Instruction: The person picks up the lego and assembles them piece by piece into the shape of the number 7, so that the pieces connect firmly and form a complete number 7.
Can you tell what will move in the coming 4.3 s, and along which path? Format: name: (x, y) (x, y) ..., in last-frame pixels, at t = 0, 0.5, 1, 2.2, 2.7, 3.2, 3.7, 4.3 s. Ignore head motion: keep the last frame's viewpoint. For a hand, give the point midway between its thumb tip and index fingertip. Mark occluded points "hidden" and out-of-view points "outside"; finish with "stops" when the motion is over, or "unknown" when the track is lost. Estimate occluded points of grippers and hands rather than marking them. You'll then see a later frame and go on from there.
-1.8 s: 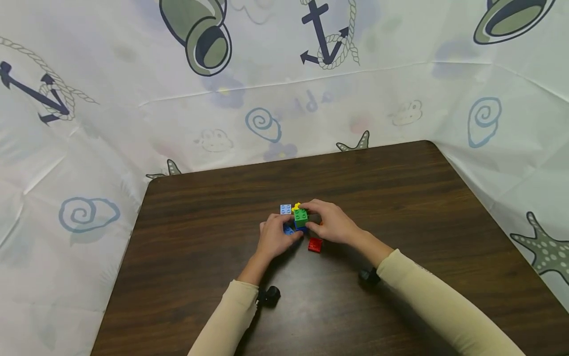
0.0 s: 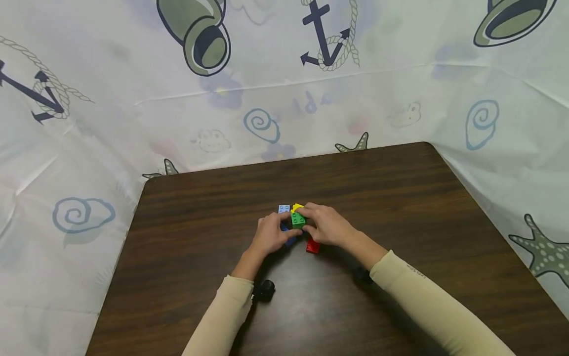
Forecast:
yellow square brick: (297, 208) (297, 208) (301, 208) (311, 203) (298, 212) stops
right hand: (291, 220) (292, 220) (298, 218) (304, 203) (294, 212) stops

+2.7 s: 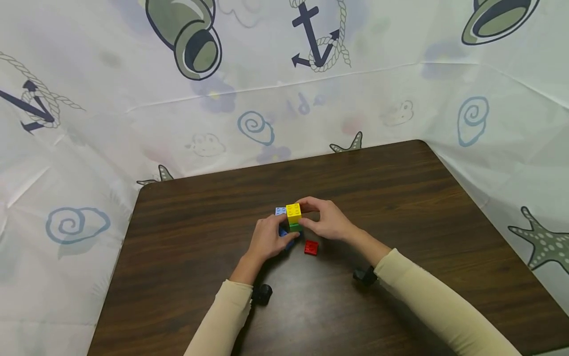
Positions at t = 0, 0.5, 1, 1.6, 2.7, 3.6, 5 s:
right hand: (290, 214) (291, 214) (291, 214) (291, 215) (289, 213) (286, 214) (316, 210)

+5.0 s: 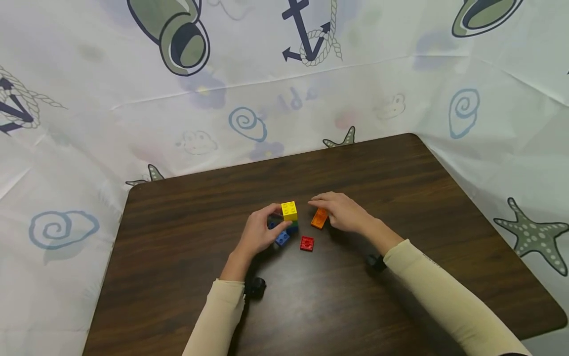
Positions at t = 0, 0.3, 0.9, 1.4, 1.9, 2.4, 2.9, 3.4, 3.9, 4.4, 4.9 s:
long orange brick: (319, 218) (320, 219) (323, 218) (320, 206) (301, 192) (283, 205) stops
left hand: (282, 216) (283, 217) (283, 217) (283, 217) (283, 217) (282, 217) (283, 217) (283, 217) (283, 215) (284, 204) (286, 206)
right hand: (310, 207) (314, 213) (317, 219) (311, 210) (298, 196) (281, 206) stops

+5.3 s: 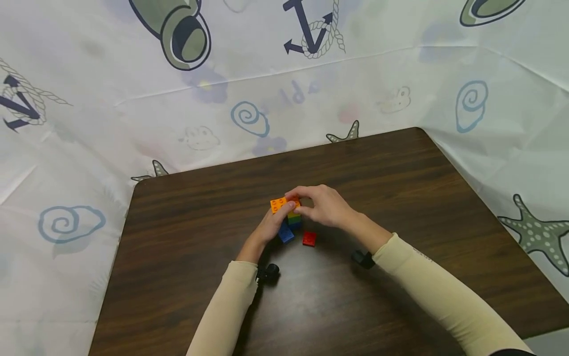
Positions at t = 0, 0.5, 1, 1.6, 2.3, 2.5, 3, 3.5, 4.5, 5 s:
red square brick: (309, 238) (309, 238) (310, 238) (309, 235) (292, 247) (290, 248) (279, 246) (257, 218) (265, 207) (265, 206)
left hand: (289, 203) (289, 206) (291, 205) (276, 204) (283, 245) (286, 246) (276, 246) (255, 217) (265, 208) (265, 206)
right hand: (283, 205) (288, 205) (299, 235) (299, 237) (284, 243) (284, 245) (281, 242) (280, 247) (292, 249) (293, 249)

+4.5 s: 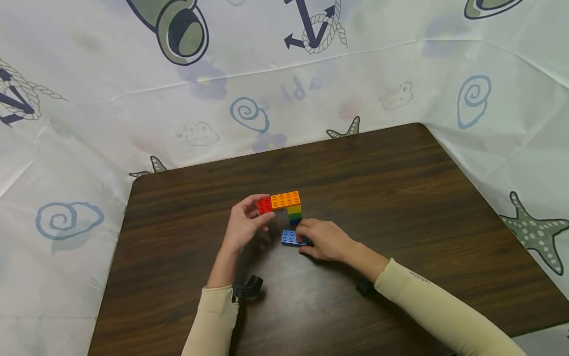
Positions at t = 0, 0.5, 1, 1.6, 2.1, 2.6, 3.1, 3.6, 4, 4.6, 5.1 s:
long blue brick: (293, 238) (294, 238) (293, 240) (293, 241) (293, 245) (288, 206) (273, 199) stops
left hand: (265, 205) (265, 203) (265, 203) (266, 202) (267, 203) (266, 203) (266, 203) (267, 203) (267, 203) (260, 188) (258, 190)
right hand: (292, 247) (293, 247) (293, 247) (293, 247) (293, 248) (291, 216) (272, 203) (271, 205) (270, 193) stops

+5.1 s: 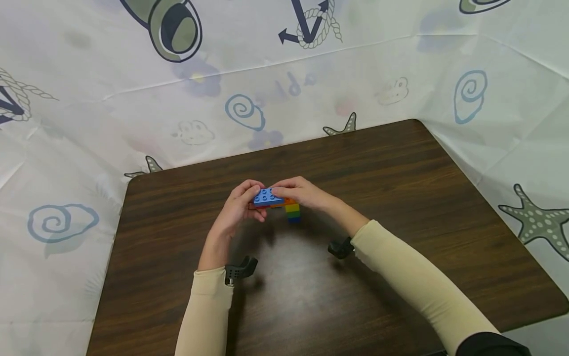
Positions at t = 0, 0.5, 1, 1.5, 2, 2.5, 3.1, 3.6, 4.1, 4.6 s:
pale blue square brick: hidden hidden hidden hidden hidden hidden hidden hidden (295, 193) (296, 180)
left hand: (254, 187) (255, 188) (256, 190) (264, 198) (265, 197) (269, 197) (280, 203) stops
right hand: (265, 191) (265, 190) (264, 190) (270, 196) (270, 195) (275, 186) (275, 193) (277, 200) (287, 196) (290, 183)

